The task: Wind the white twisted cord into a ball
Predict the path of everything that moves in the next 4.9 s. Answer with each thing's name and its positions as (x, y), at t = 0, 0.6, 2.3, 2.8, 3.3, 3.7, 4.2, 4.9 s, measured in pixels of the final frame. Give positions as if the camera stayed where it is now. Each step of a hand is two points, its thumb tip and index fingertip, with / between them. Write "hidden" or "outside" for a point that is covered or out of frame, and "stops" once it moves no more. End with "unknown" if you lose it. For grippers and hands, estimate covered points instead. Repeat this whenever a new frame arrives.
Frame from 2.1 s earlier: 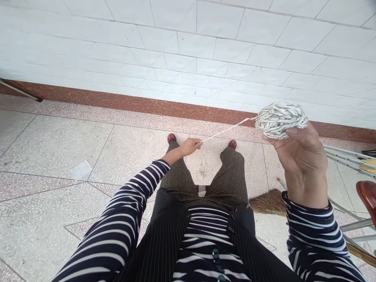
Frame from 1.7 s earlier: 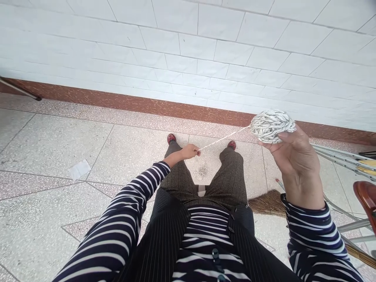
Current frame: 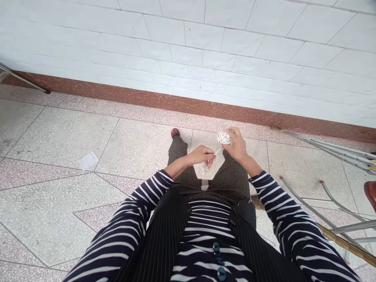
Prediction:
ball of white twisted cord: (224, 138) (222, 162) hidden (332, 142) (343, 137) (309, 142) (293, 115) (247, 128)
left hand: (213, 157)/(214, 162) (213, 151)/(211, 156) (204, 129)/(207, 127) (213, 121)/(215, 124) (203, 137)/(206, 140) (208, 139)/(213, 137) (218, 160)/(216, 165) (232, 138)/(233, 145)
right hand: (225, 145)/(224, 132) (226, 168)/(220, 149) unknown

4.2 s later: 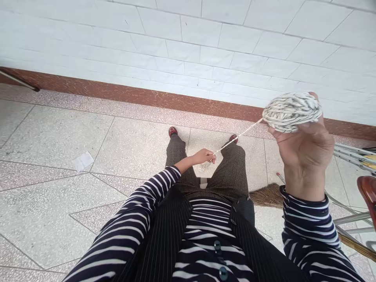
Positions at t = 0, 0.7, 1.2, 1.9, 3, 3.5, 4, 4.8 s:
ball of white twisted cord: (292, 112) (245, 126) (280, 115) (290, 108) hidden hidden hidden (243, 115)
left hand: (216, 158)/(214, 163) (231, 136)/(232, 142) (209, 150)/(211, 154) (213, 155)/(215, 158) (203, 153)/(206, 155) (202, 148)/(203, 150) (201, 146)/(202, 143) (220, 149)/(218, 157)
right hand: (297, 126)/(311, 99) (249, 132)/(251, 113) (285, 127)/(296, 102) (297, 119)/(314, 89) unknown

